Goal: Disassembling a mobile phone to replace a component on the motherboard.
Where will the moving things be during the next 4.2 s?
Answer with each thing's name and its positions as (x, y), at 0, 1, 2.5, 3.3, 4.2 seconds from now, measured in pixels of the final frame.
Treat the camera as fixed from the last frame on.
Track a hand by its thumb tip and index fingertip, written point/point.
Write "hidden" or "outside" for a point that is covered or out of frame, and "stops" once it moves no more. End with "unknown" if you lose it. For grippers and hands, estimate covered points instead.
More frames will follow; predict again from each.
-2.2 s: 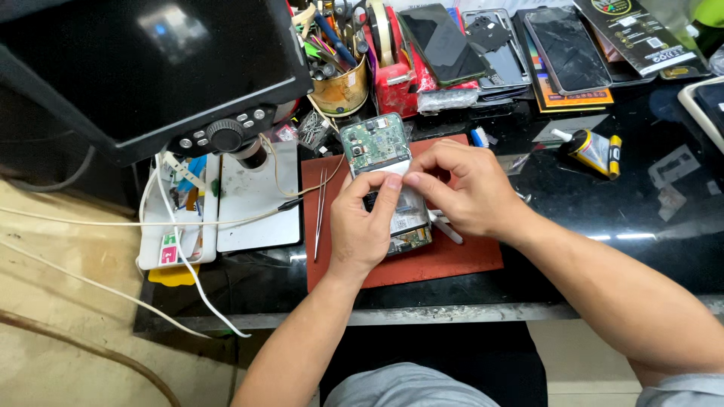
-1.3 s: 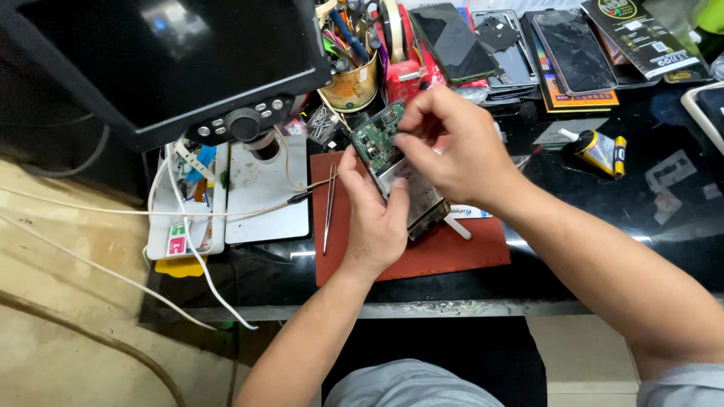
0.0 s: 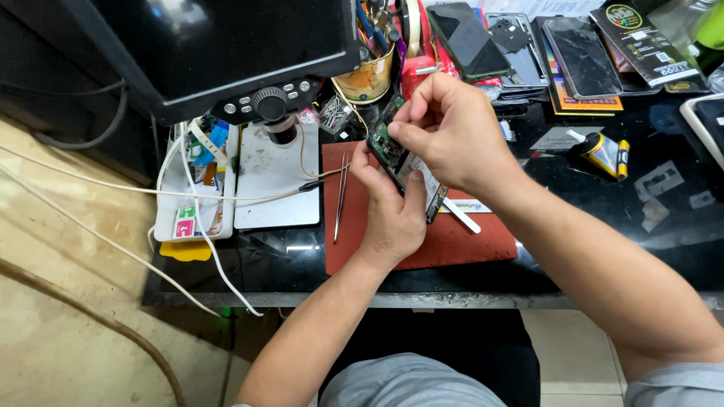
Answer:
opened smartphone with exposed motherboard: (408, 161) (406, 172) (427, 180) (450, 196) (456, 198)
wide metal tweezers: (460, 215) (460, 215) (481, 159) (540, 140) (532, 146)
small black square camera module: hidden hidden (437, 121) (470, 142) (479, 149)
left hand: (414, 175)/(377, 140) (403, 174)/(365, 128) (425, 175)/(407, 130) (447, 190)/(433, 142) (453, 195)/(443, 139)
right hand: (393, 128)/(418, 120) (478, 153)/(476, 142) (505, 147)/(490, 143) (506, 138)/(518, 130) (499, 145)/(501, 142)

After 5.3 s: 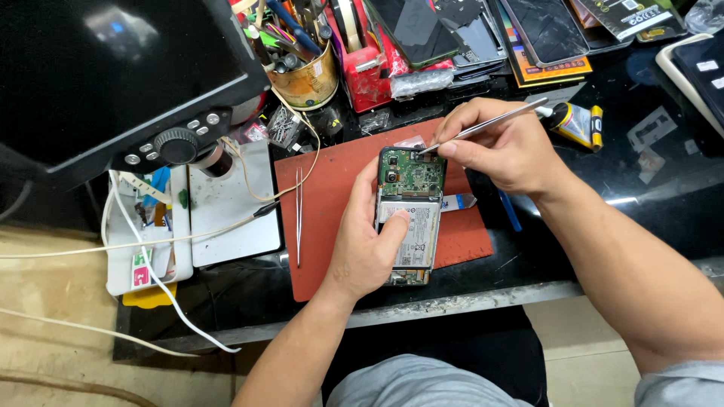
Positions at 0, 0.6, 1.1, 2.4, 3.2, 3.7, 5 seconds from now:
opened smartphone with exposed motherboard: (408, 215) (348, 198) (373, 238) stops
wide metal tweezers: (486, 124) (505, 99) (487, 112) (496, 110) (494, 128) (490, 140) (470, 164)
small clear plastic bag: (412, 142) (412, 142) (412, 142) (403, 141) (411, 142) (410, 149) (427, 167)
small black square camera module: (419, 155) (438, 124) (434, 138) (433, 129) (422, 131) (418, 133) hidden
left hand: (404, 208)/(391, 143) (336, 184)/(302, 148) (405, 177)/(389, 141) (392, 133)/(394, 138) (420, 147)/(399, 150) (423, 150)/(404, 138) (420, 153)/(421, 159)
right hand: (441, 147)/(445, 140) (460, 114)/(465, 112) (449, 130)/(452, 126) (450, 121)/(457, 120) (445, 130)/(449, 127) (436, 136)/(438, 137) (431, 149)/(427, 152)

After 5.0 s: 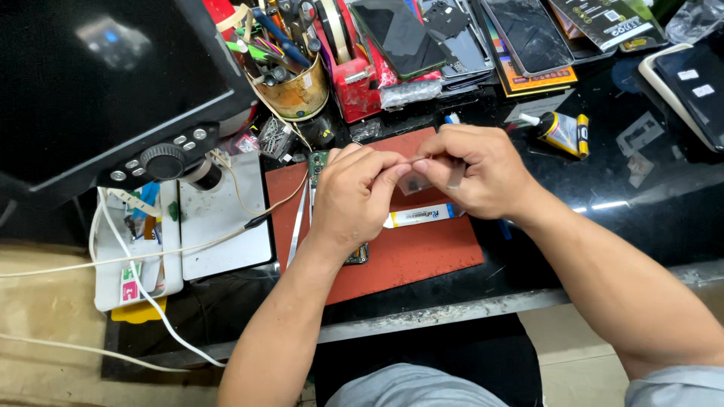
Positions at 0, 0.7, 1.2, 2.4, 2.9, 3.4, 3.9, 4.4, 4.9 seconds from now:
opened smartphone with exposed motherboard: (320, 173) (334, 210) (346, 204) (341, 253) (341, 253) (350, 207) (353, 200) (381, 203) (380, 202)
wide metal tweezers: (456, 175) (417, 180) (397, 182) (433, 137) (422, 203) (436, 187) (439, 175) (451, 165) (451, 162)
small black camera module with connector: (397, 170) (397, 170) (397, 170) hidden (395, 164) (410, 148) (411, 144) (416, 154) (416, 161)
left hand: (406, 165)/(408, 171) (360, 183)/(303, 161) (370, 210)/(313, 164) (388, 175)/(389, 169) (383, 171)/(387, 167) (374, 213)/(316, 156) (371, 196)/(325, 138) (388, 201)/(392, 141) (388, 200)/(394, 140)
right hand: (418, 161)/(414, 164) (489, 3)/(506, 16) (401, 185)/(402, 172) (405, 170)/(406, 174) (401, 164)/(393, 160) (411, 150)/(408, 145) (411, 145)/(411, 142) (417, 149)/(411, 145) (420, 159)/(413, 154)

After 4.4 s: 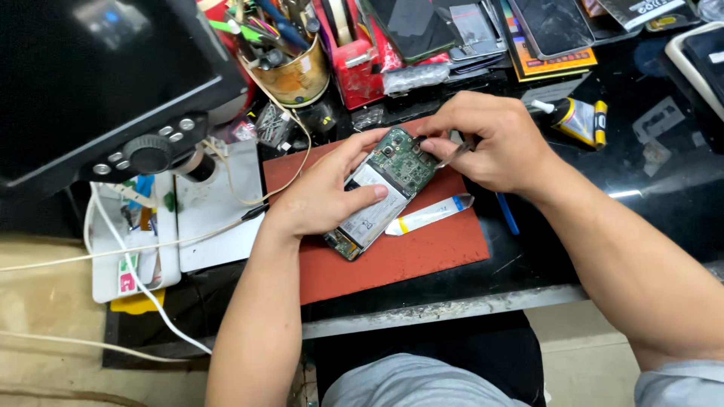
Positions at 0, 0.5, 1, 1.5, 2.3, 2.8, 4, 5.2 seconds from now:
opened smartphone with exposed motherboard: (380, 193) (379, 193) (379, 192) (403, 182) (409, 181) (413, 184) (337, 137) (359, 144)
wide metal tweezers: (455, 154) (456, 151) (451, 138) (462, 121) (466, 123) (468, 118) (410, 160) (429, 160)
small black camera module with connector: (419, 141) (418, 148) (417, 146) hidden hidden hidden (323, 72) (360, 87)
left hand: (388, 192)/(393, 128) (388, 191)/(395, 126) (393, 191)/(396, 126) (406, 179)/(392, 116) (416, 176)/(391, 109) (417, 183)/(393, 114) (331, 121)/(294, 102) (348, 132)/(340, 128)
right hand: (418, 137)/(413, 132) (422, 147)/(415, 142) (421, 147)/(406, 127) (434, 123)/(424, 115) (437, 125)/(429, 110) (430, 127)/(421, 119) (421, 151)/(417, 126) (493, 189)/(488, 153)

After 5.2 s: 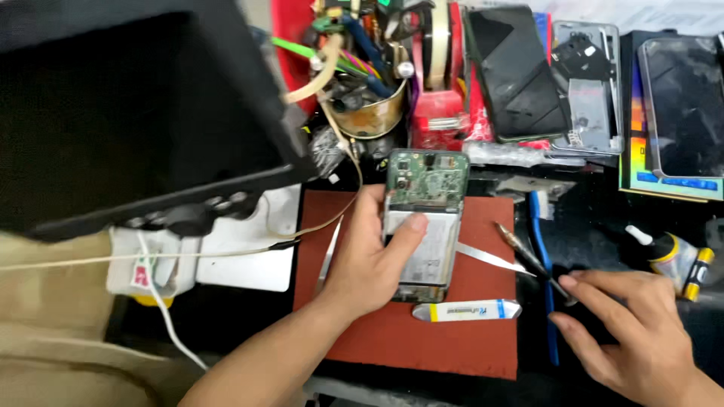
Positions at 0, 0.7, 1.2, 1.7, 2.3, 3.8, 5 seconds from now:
opened smartphone with exposed motherboard: (422, 224) (394, 208) outside outside outside (467, 268) (467, 271)
slim metal tweezers: (329, 252) (329, 252) (329, 252) (329, 252) (334, 260) (530, 216) (529, 226)
small black camera module with connector: (446, 163) hidden hidden hidden hidden (525, 202) (529, 205)
left hand: (416, 217)/(405, 197) (352, 195)/(400, 166) outside/(556, 382) outside/(552, 395) outside (437, 266)/(486, 248) (435, 262)/(489, 252)
right hand: (556, 317)/(567, 279) outside (620, 239)/(623, 217) (521, 254)/(512, 243) (349, 256)/(358, 244) (567, 262)/(568, 252) (562, 271)/(562, 264)

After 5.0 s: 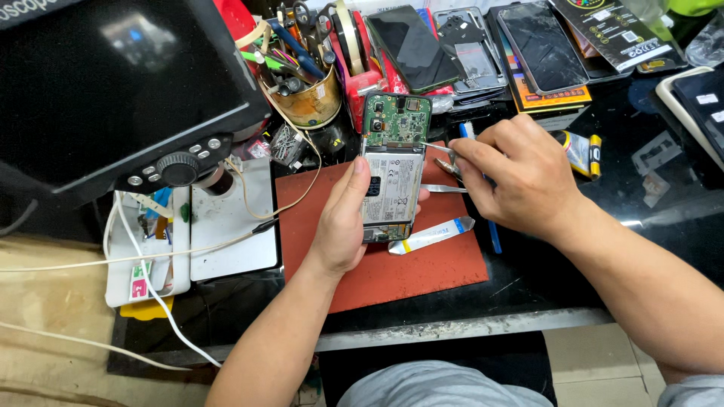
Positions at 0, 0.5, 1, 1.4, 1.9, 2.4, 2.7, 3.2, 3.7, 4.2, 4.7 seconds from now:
opened smartphone with exposed motherboard: (393, 168) (394, 170) (396, 169) (399, 168) (400, 169) (409, 176) (409, 177) (405, 173) (408, 174) (407, 177) (415, 180)
slim metal tweezers: (443, 148) (446, 151) (447, 161) (447, 160) (447, 163) (452, 188) (441, 198) (434, 158) (433, 155) (431, 155) (515, 158)
small black camera module with connector: (413, 104) (414, 105) (419, 107) (421, 107) (424, 107) (433, 112) (435, 115) (428, 109) (433, 112) (433, 111) (446, 120)
left hand: (363, 160)/(408, 157) (363, 160)/(410, 156) (367, 161)/(410, 158) (374, 166)/(410, 157) (374, 166)/(411, 158) (382, 168)/(425, 163) (380, 166)/(413, 146) (375, 168)/(415, 157) (380, 170)/(417, 159) (378, 167)/(421, 162) (400, 172)/(423, 144)
right hand: (458, 152)/(455, 145) (455, 157)/(452, 150) (455, 160)/(452, 156) (455, 160)/(450, 155) (453, 162)/(448, 158) (450, 184)/(434, 144) (443, 189)/(427, 159) (451, 170)/(440, 156) (457, 165)/(443, 155) (456, 159)/(440, 152) (447, 183)/(424, 160)

